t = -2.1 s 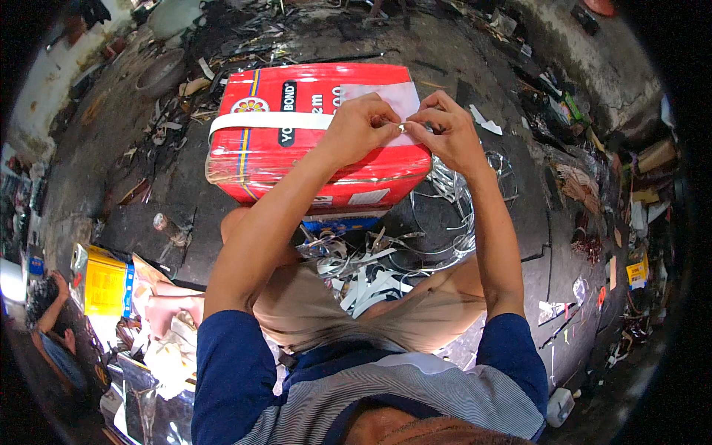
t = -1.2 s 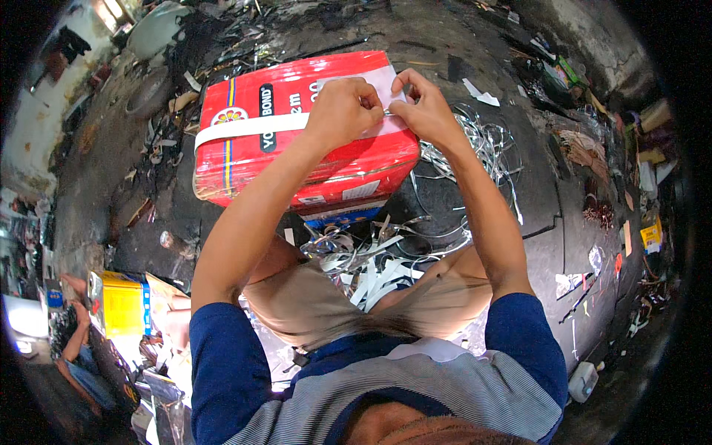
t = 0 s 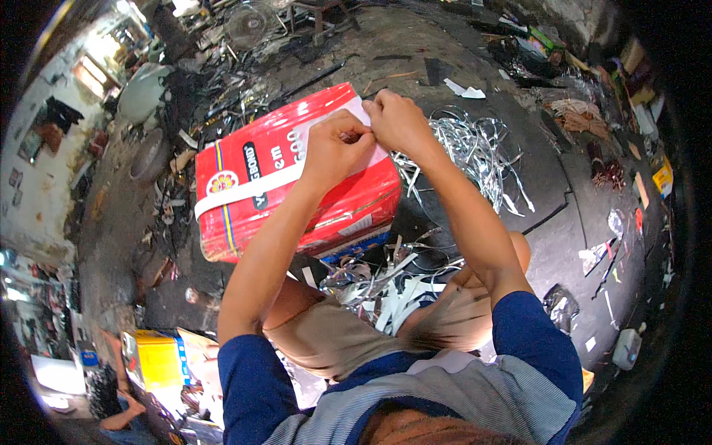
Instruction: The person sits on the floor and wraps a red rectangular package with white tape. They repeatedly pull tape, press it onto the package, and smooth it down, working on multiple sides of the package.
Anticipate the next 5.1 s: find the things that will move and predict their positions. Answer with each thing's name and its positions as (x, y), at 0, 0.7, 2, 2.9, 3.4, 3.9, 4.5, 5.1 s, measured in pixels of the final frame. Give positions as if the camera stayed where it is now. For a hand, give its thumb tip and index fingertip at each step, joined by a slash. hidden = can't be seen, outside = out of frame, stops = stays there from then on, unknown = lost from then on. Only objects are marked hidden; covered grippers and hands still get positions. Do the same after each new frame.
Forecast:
white and silver tape strip: (254, 188) (278, 193) (437, 199) hidden hidden hidden hidden hidden
white and silver tape strip: hidden hidden hidden hidden (437, 269) (372, 241) (296, 208) (246, 189)
left hand: (371, 136)/(368, 134) (367, 140)/(367, 139) (375, 151)/(388, 131) (382, 152)/(382, 122) (425, 306)/(413, 282) (395, 330)/(395, 301) (217, 276)/(219, 278) (356, 144)/(348, 129)
right hand: (366, 105)/(381, 113) (384, 159)/(385, 161) (465, 215)/(467, 218) (375, 278)/(374, 271) (487, 226)/(488, 224) unknown

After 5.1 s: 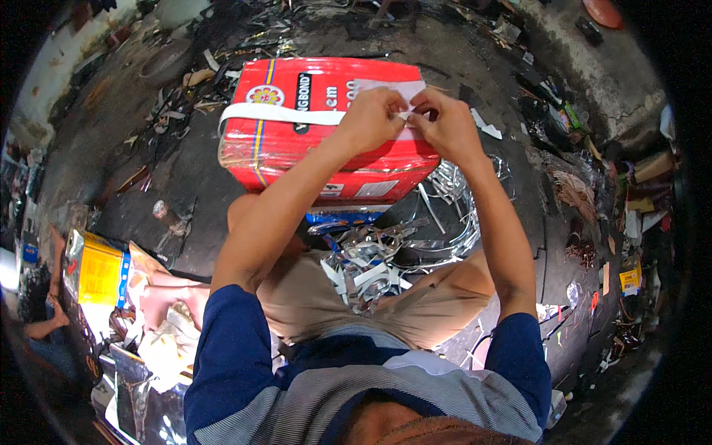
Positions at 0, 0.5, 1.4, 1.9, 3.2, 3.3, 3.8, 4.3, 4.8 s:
white and silver tape strip: (280, 113) (285, 116) (282, 114) (286, 115) (408, 156) (406, 158) (407, 170) (418, 192) hidden
left hand: (402, 118)/(399, 103) (408, 129)/(406, 120) (408, 122)/(403, 118) (418, 117)/(416, 114) (416, 120)/(419, 116) (416, 120)/(420, 116) (414, 123)/(430, 117) (419, 135)/(436, 116) (422, 131)/(436, 111)
right hand: (414, 118)/(418, 106) (422, 130)/(424, 122) (420, 120)/(426, 117) (426, 107)/(428, 124) (391, 184)/(392, 189) (389, 196)/(391, 199) (399, 207)/(403, 209) (428, 224)/(431, 226) (377, 252)/(382, 243)

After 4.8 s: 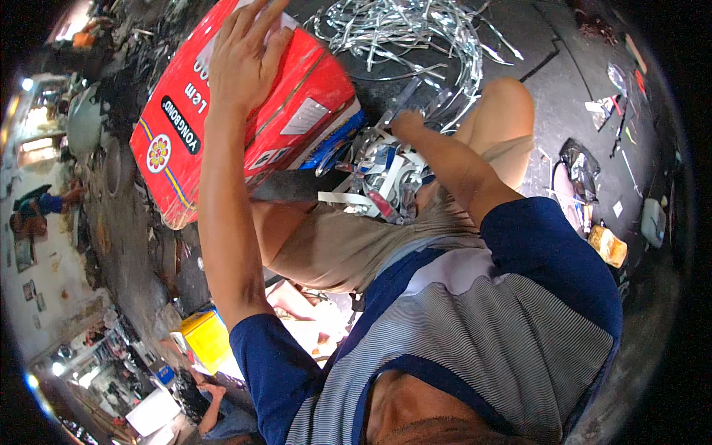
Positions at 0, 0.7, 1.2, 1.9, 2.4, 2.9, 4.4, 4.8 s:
white and silver tape strip: hidden (402, 176) (398, 156) (190, 127) (183, 147) (180, 145) (185, 144) (182, 137)
left hand: (285, 32)/(280, 1) (402, 199)/(397, 187) (415, 215)/(350, 133) (135, 206)/(124, 207) (276, 32)/(262, 28) (274, 39)/(269, 33) (279, 22)/(277, 22) (282, 15)/(280, 13)
right hand: (398, 141)/(396, 129) (413, 199)/(397, 172) (414, 136)/(396, 121) (259, 32)/(258, 24) (279, 24)/(270, 15) (283, 25)/(281, 19) (288, 3)/(306, 15) outside

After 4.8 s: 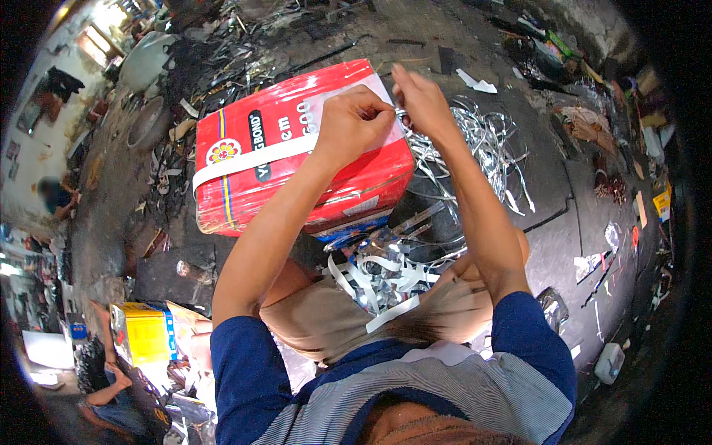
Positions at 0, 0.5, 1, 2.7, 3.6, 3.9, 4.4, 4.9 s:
white and silver tape strip: (254, 158) (275, 165) (389, 158) hidden hidden hidden hidden hidden
white and silver tape strip: hidden hidden hidden hidden (440, 208) (375, 283) (265, 163) (246, 163)
left hand: (389, 113)/(388, 110) (384, 116)/(385, 111) (382, 117)/(385, 110) (390, 130)/(400, 113) (390, 270)/(389, 272) (365, 280)/(364, 275) (172, 201)/(176, 212) (367, 127)/(361, 110)
right hand: (395, 73)/(397, 95) (394, 124)/(392, 130) (401, 175)/(402, 178) (388, 245)/(391, 240) (492, 162)/(496, 134) (385, 296)/(352, 254) (375, 143)/(377, 135) (375, 125)/(376, 110)

